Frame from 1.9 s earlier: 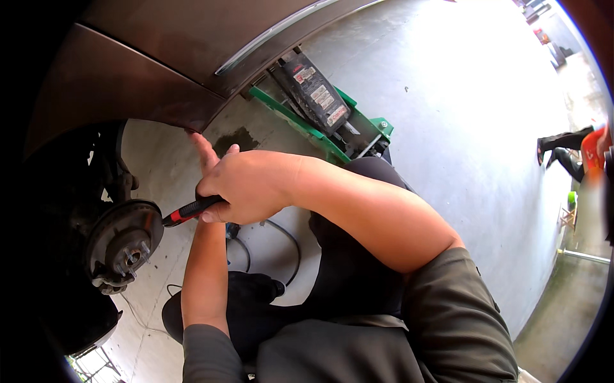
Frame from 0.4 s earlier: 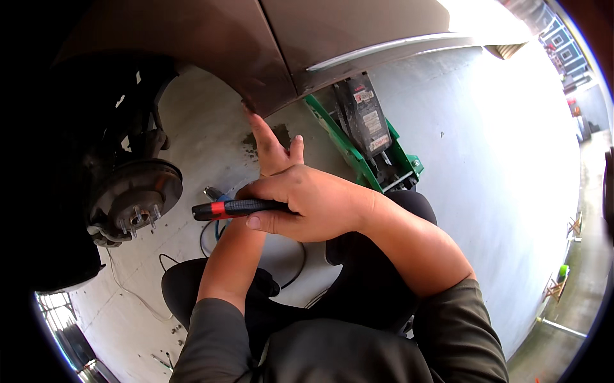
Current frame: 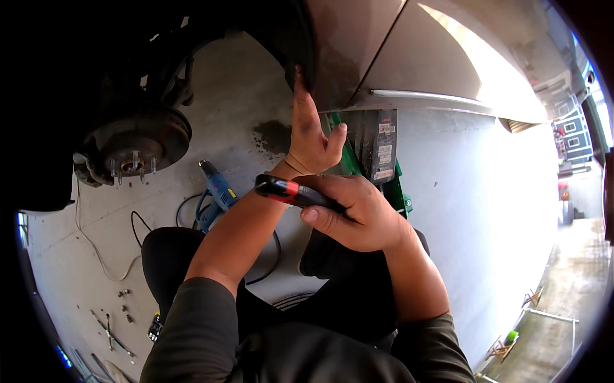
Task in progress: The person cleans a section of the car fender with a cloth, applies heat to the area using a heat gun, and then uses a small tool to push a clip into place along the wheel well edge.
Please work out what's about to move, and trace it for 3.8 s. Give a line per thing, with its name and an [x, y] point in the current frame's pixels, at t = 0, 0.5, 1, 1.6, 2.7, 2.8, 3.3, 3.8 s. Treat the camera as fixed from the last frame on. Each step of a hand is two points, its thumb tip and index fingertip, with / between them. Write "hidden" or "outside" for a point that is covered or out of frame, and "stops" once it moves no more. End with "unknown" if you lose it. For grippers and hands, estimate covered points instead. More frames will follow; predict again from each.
black and red utility knife: [302, 195] [306, 152] [301, 140] [307, 140] [318, 145] [321, 142] [382, 146] [384, 151]
left hand: [342, 125]/[305, 75] [336, 133]/[301, 94] [341, 143]/[310, 103] [327, 146]/[305, 111] [313, 123]/[305, 82] [317, 107]/[316, 76] [322, 33]/[306, 4] [309, 72]/[297, 56]
right hand: [304, 222]/[295, 193] [311, 172]/[318, 153] [316, 154]/[313, 106] [337, 145]/[311, 108] [337, 139]/[317, 116] [340, 141]/[322, 119] [343, 147]/[338, 139] [381, 152]/[383, 138]

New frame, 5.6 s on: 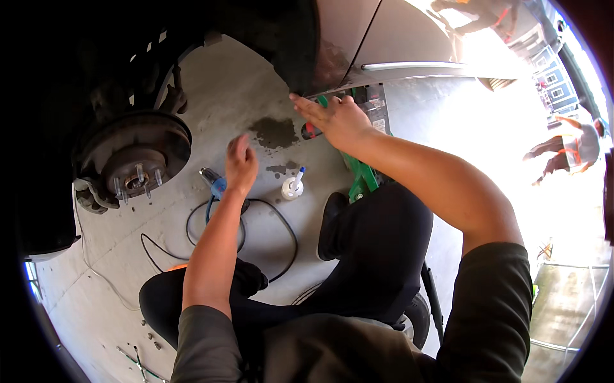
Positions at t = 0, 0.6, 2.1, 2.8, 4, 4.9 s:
black and red utility knife: [319, 128] [333, 153] [318, 177] stops
left hand: [247, 150]/[245, 138] [296, 129]/[289, 100] [289, 127]/[289, 98] [292, 102]/[292, 84] [345, 58]/[294, 29] [348, 102]/[302, 52]
right hand: [330, 124]/[298, 105] [353, 165]/[343, 153] [301, 104]/[310, 111] [292, 103]/[304, 113] unknown

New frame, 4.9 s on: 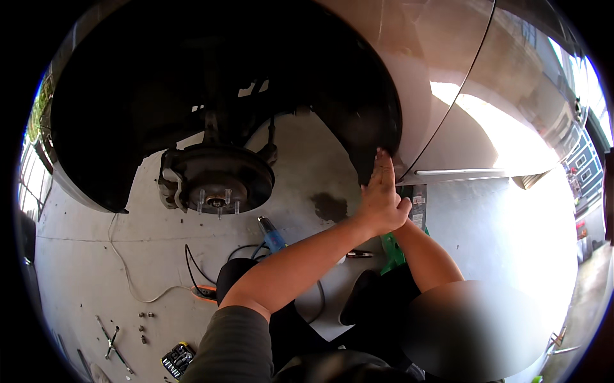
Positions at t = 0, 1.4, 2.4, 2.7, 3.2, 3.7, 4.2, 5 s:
left hand: [405, 197]/[382, 155] [384, 205]/[366, 179] [346, 184]/[346, 176] [347, 176]/[347, 173] [365, 146]/[371, 144] [357, 147]/[366, 151] [358, 138]/[369, 138] [363, 146]/[363, 134]

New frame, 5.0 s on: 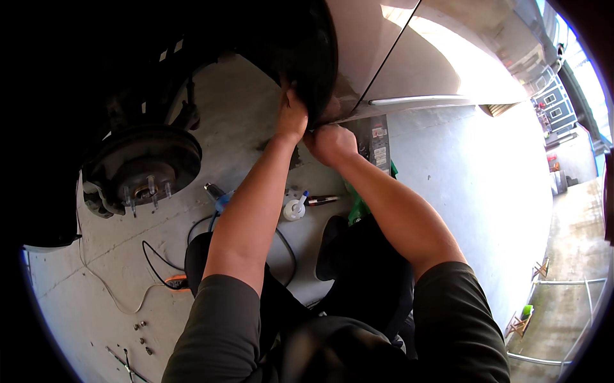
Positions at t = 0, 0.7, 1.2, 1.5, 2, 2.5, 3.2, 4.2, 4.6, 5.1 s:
left hand: [292, 80]/[294, 66] [301, 65]/[302, 56] [306, 87]/[308, 70] [298, 107]/[305, 100] [303, 115]/[303, 126] [290, 121]/[292, 123] [304, 84]/[316, 73] [291, 87]/[306, 85] [291, 96]/[304, 89] [301, 85]/[312, 79]
right hand: [306, 135]/[319, 143] [305, 135]/[320, 144] [311, 139]/[317, 143] [315, 140]/[318, 141] [302, 132]/[313, 140] [299, 127]/[312, 142] [300, 132]/[313, 144] [297, 132]/[305, 139] stops

